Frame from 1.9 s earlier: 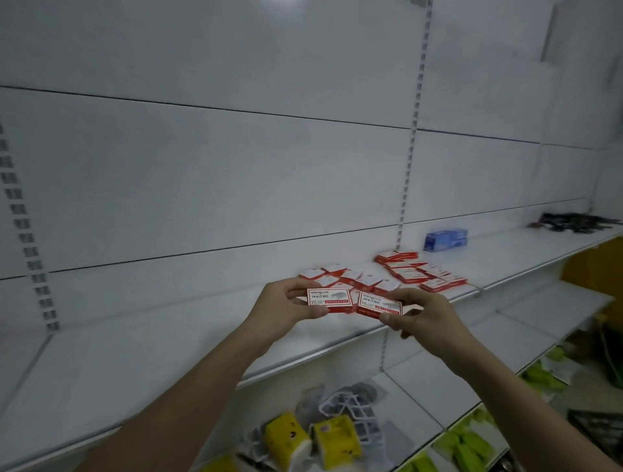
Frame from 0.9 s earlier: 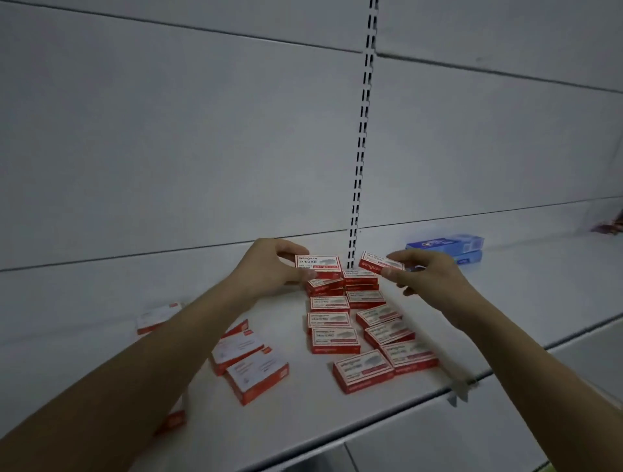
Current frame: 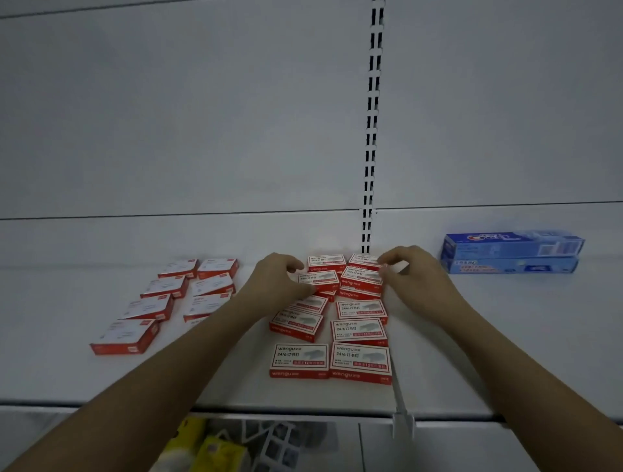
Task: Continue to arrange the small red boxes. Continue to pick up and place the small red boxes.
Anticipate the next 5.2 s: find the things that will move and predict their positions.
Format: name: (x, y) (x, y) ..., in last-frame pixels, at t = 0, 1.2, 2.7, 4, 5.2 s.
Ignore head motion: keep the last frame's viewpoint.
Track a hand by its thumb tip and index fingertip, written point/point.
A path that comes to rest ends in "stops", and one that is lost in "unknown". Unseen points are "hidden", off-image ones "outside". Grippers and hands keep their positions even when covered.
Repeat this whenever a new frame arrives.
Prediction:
left hand: (317, 282)/(304, 259) outside outside outside outside
right hand: (379, 264)/(377, 259) outside outside outside outside

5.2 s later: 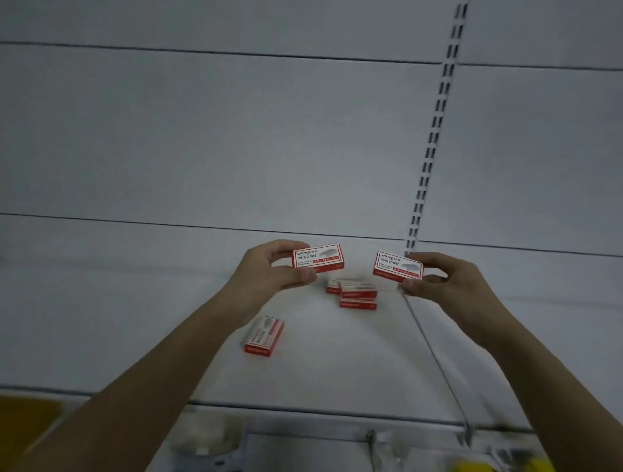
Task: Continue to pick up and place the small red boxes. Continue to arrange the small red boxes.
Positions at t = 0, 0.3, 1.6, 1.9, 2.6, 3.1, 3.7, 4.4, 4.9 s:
small red staple box: (318, 258) (418, 288) outside outside outside outside outside hidden hidden
small red staple box: (398, 267) (516, 321) outside outside outside outside outside hidden hidden
left hand: (313, 275)/(310, 251) (409, 304)/(407, 277) outside outside outside outside outside outside outside
right hand: (405, 289)/(403, 262) (528, 352)/(526, 314) unknown

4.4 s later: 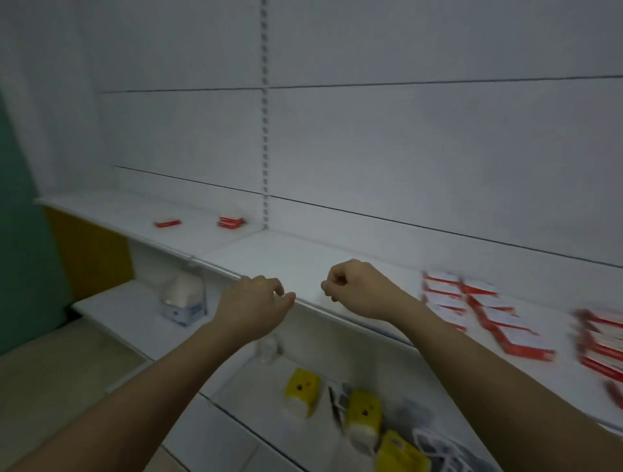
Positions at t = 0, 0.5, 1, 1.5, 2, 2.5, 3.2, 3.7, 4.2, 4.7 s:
small red staple box: (167, 223) (167, 223) (167, 223) (184, 221) (209, 211) (208, 211) (209, 205) (209, 203) (267, 232) (417, 326)
small red staple box: (232, 220) (232, 220) (232, 220) (232, 220) (232, 219) (230, 218) (238, 208) (241, 201) (302, 253) (505, 399)
left hand: (294, 291)/(282, 294) (191, 256)/(183, 266) (175, 227)/(171, 224) (181, 222)/(178, 218) (204, 219)/(205, 207) (204, 217)/(206, 205) (204, 210)/(209, 200) (204, 208)/(210, 197) (257, 239)/(268, 227) (403, 336)/(418, 309)
right hand: (324, 283)/(336, 296) (227, 248)/(241, 256) (222, 221)/(224, 225) (234, 217)/(241, 213) (231, 221)/(236, 216) (227, 219)/(232, 215) (237, 215)/(241, 207) (239, 206)/(249, 199) (300, 264)/(316, 251) (512, 432)/(536, 406)

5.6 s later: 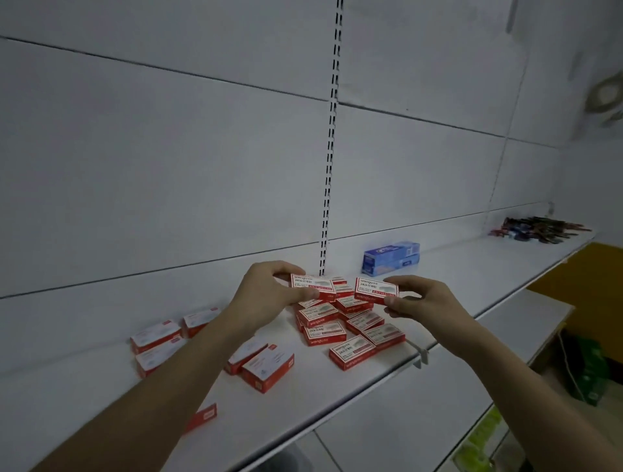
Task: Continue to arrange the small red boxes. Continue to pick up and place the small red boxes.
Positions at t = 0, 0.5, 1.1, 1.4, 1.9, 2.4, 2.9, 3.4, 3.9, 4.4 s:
small red staple box: (312, 287) (331, 307) (335, 325) (338, 324) hidden hidden hidden hidden hidden hidden
small red staple box: (377, 290) (365, 300) (356, 314) stops
left hand: (315, 292)/(304, 274) (339, 312)/(320, 295) (340, 322)/(321, 314) (343, 324)/(318, 313) (176, 436)/(144, 431) unknown
right hand: (387, 297)/(382, 281) (384, 303)/(374, 290) (378, 309)/(376, 305) (383, 284)/(378, 287) (239, 379)/(244, 397) unknown

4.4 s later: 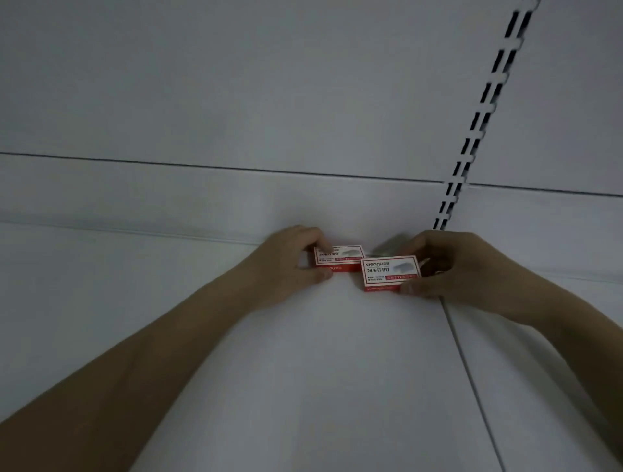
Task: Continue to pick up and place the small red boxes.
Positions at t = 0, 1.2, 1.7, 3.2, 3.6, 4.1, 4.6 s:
small red staple box: (339, 257) (363, 214) outside hidden outside outside outside
small red staple box: (390, 272) (458, 215) outside hidden outside outside outside
left hand: (329, 274)/(328, 252) (347, 241)/(350, 198) outside unknown
right hand: (402, 292)/(397, 266) (470, 246)/(477, 206) unknown

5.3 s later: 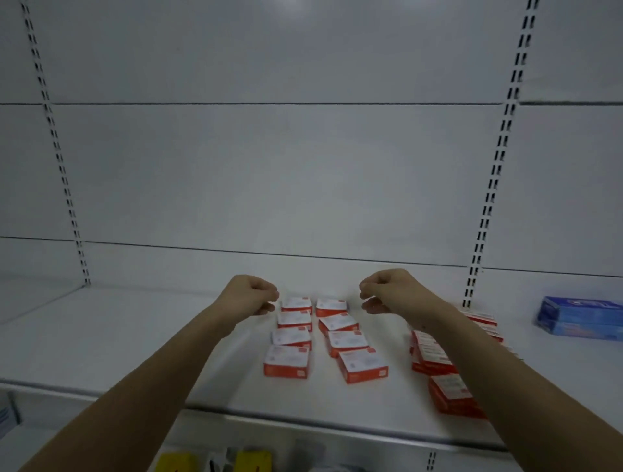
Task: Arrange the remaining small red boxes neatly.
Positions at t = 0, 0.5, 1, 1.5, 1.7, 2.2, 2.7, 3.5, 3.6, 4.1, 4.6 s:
small white-topped red box: (339, 323) (339, 323) (339, 323) (334, 323) (329, 318) (328, 316) (329, 316) (323, 311) stops
small white-topped red box: (291, 338) (291, 338) (291, 338) (291, 338) (291, 338) (291, 338) (291, 338) (295, 328) (295, 328) (294, 326) (290, 324)
small white-topped red box: (347, 342) (347, 342) (347, 342) (347, 342) (347, 342) (347, 342) (347, 342) (327, 329) stops
left hand: (276, 296)/(276, 294) (287, 302)/(283, 299) (291, 299)/(288, 293) (285, 316)/(283, 311) (289, 310)/(287, 302) (288, 307)/(283, 298) (289, 303)/(286, 291) (294, 328)/(294, 315) (290, 334)/(293, 320) (289, 332)/(295, 317) (284, 369)/(294, 346)
right hand: (365, 287)/(361, 292) (339, 306)/(344, 307) (337, 303)/(344, 304) (340, 321)/(338, 312) (332, 315)/(339, 308) (329, 310)/(342, 306) (332, 304)/(345, 304) (328, 329)/(333, 312) (331, 335)/(330, 317) (328, 332)/(330, 314) (351, 376)/(339, 342)

